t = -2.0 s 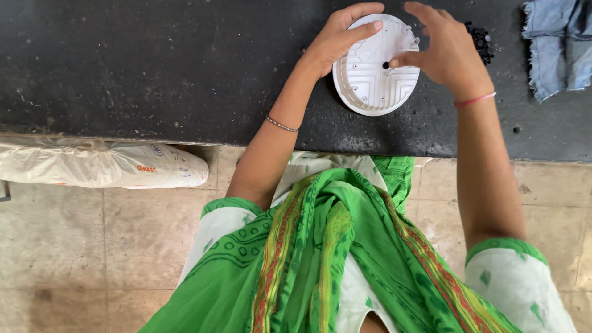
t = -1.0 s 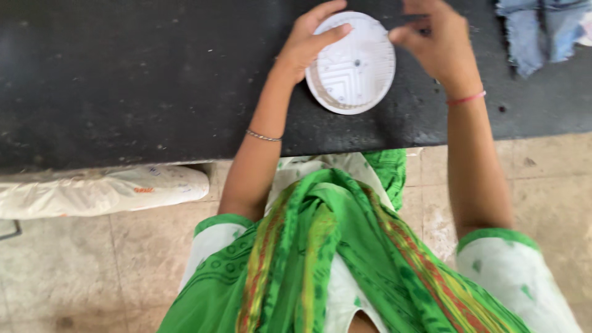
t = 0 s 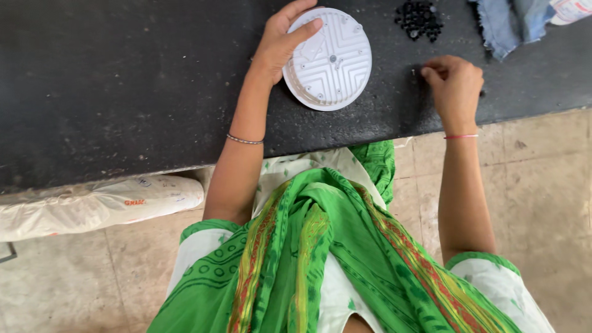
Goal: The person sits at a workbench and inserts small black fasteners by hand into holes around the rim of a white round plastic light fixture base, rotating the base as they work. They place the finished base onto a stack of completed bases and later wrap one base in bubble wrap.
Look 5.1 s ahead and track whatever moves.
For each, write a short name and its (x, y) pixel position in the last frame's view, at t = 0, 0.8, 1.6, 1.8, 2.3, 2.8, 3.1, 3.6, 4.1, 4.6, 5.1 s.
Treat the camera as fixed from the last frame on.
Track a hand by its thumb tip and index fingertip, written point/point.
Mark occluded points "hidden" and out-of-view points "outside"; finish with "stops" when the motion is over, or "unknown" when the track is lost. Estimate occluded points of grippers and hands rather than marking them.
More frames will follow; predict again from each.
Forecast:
small metal screw: (423, 69) (392, 32) (353, 30) (353, 30) (353, 29) (352, 31) (352, 29) (351, 34) (342, 24) stops
right hand: (426, 70)/(428, 64) (399, 33)/(397, 27) (366, 31)/(363, 21) (368, 29)/(361, 21) (366, 27)/(361, 21) (365, 29)/(357, 22) (364, 31)/(359, 21) (366, 30)/(361, 28) (357, 20)/(355, 17) (355, 20)/(351, 17) (360, 24)/(349, 18)

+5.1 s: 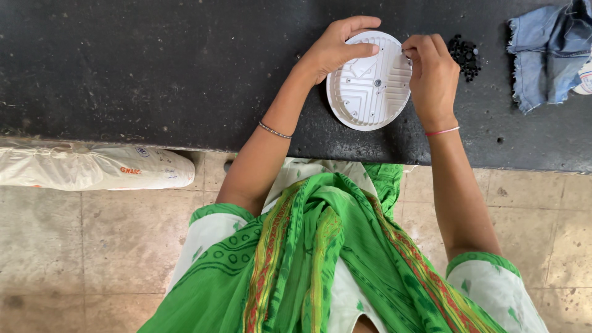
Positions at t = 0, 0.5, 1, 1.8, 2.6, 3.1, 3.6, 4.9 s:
small metal screw: (403, 52) (403, 55) (400, 60) (350, 104) (347, 106) (346, 106) (345, 106) (352, 112)
left hand: (376, 51)/(377, 22) (375, 54)/(375, 23) (378, 53)/(376, 24) (384, 46)/(378, 13) (380, 48)/(376, 20) (377, 49)/(378, 36) (375, 48)/(379, 35) (374, 46)/(374, 40)
right hand: (417, 52)/(409, 45) (414, 54)/(408, 50) (406, 66)/(404, 65) (354, 106)/(354, 101) (353, 105)/(352, 102) (351, 106)/(350, 102) (350, 105)/(348, 101) (360, 113)/(356, 110)

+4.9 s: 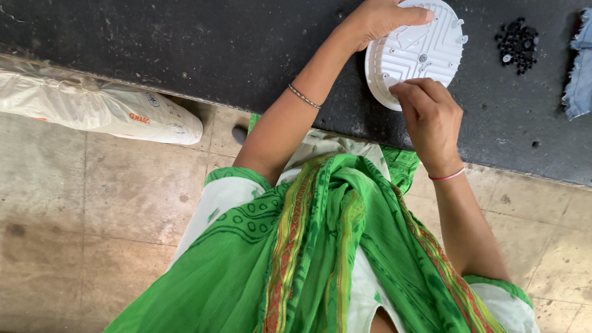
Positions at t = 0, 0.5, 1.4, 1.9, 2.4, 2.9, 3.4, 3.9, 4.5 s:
white round plastic fixture base: (413, 54) (413, 54) (418, 56) (421, 57) (423, 56) (424, 54) (426, 53) (424, 56) (425, 62)
small metal screw: (391, 91) (394, 91) (386, 110) (382, 120) (413, 101) (420, 90) (411, 87) (408, 89) (480, 99)
left hand: (428, 19)/(427, 12) (426, 19)/(427, 17) (425, 19)/(421, 25) (426, 19)/(420, 24) (429, 20)/(424, 24) (432, 19)/(426, 21) (434, 16)/(428, 18) (430, 18)/(427, 22) (439, 22)/(439, 9)
right hand: (400, 93)/(396, 89) (399, 94)/(400, 83) (384, 123)/(388, 109) (390, 123)/(390, 115) (418, 106)/(421, 102) (425, 94)/(428, 88) (419, 89)/(418, 83) (420, 92)/(416, 87) (488, 105)/(490, 102)

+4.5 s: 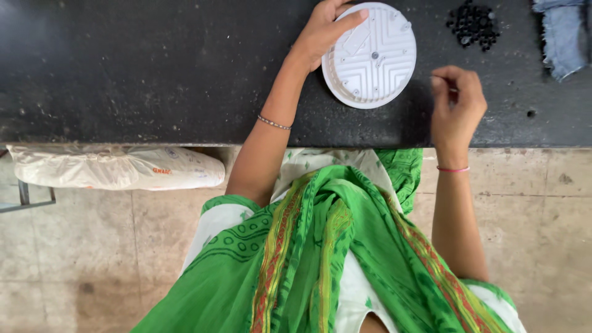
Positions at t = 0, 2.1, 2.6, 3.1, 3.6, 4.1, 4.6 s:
white round plastic fixture base: hidden hidden hidden outside (316, 33) (361, 60) (316, 42)
clear plastic bag: hidden hidden hidden outside (312, 23) (360, 52) (316, 37)
small metal screw: (433, 76) hidden hidden (460, 57) stops
right hand: (439, 79)/(439, 76) (476, 56)/(480, 55) unknown

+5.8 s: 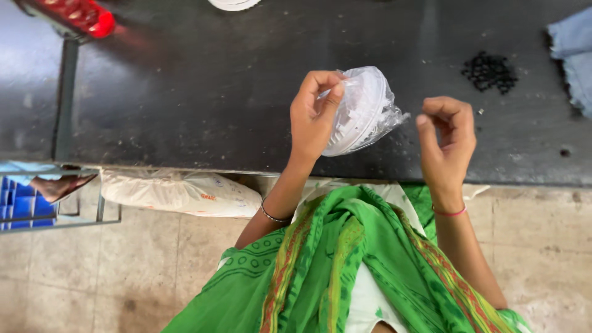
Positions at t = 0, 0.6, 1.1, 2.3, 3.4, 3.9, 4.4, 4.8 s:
white round plastic fixture base: (352, 113) (372, 124) (380, 126) (390, 108) (345, 86) stops
clear plastic bag: (361, 112) (379, 123) (396, 130) (272, 93) (452, 214) hidden hidden hidden
left hand: (341, 88)/(340, 86) (410, 130)/(407, 125) (348, 105)/(337, 88) (214, 85)/(221, 89) (415, 208)/(432, 193) (446, 173)/(454, 170) (443, 143)/(450, 140) (454, 154)/(456, 151)
right hand: (418, 117)/(422, 109) (403, 159)/(436, 115) (440, 147)/(443, 142) (432, 119)/(444, 107) (460, 232)/(458, 208) (465, 150)/(472, 139) (466, 107)/(472, 99) (455, 128)/(459, 121)

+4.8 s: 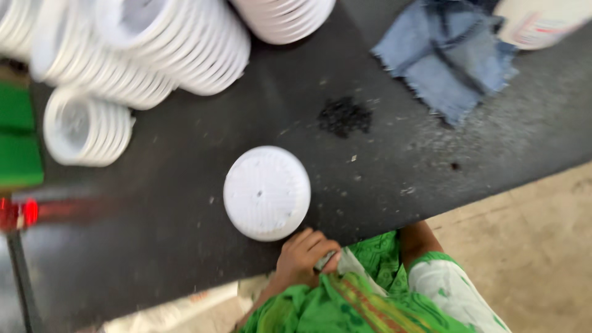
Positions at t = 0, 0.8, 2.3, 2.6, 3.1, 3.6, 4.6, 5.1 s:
white round plastic fixture base: (267, 193) (267, 193) (267, 193) (267, 193) (251, 200) (238, 200) (242, 195) (238, 199)
small black plug: hidden hidden hidden hidden hidden (282, 162) (157, 252) (197, 225)
left hand: (337, 254)/(336, 251) outside/(322, 332) (242, 230)/(229, 220) (206, 268)/(194, 256) (190, 200)/(188, 181) (174, 204)/(173, 182) (171, 204)/(172, 182) (162, 208)/(169, 184)
right hand: (380, 158)/(382, 148) (418, 205)/(422, 197) (384, 151)/(387, 144) (406, 191)/(410, 184) (330, 259)/(329, 248) (284, 164)/(283, 158) (163, 252)/(150, 247) (159, 247)/(142, 229)

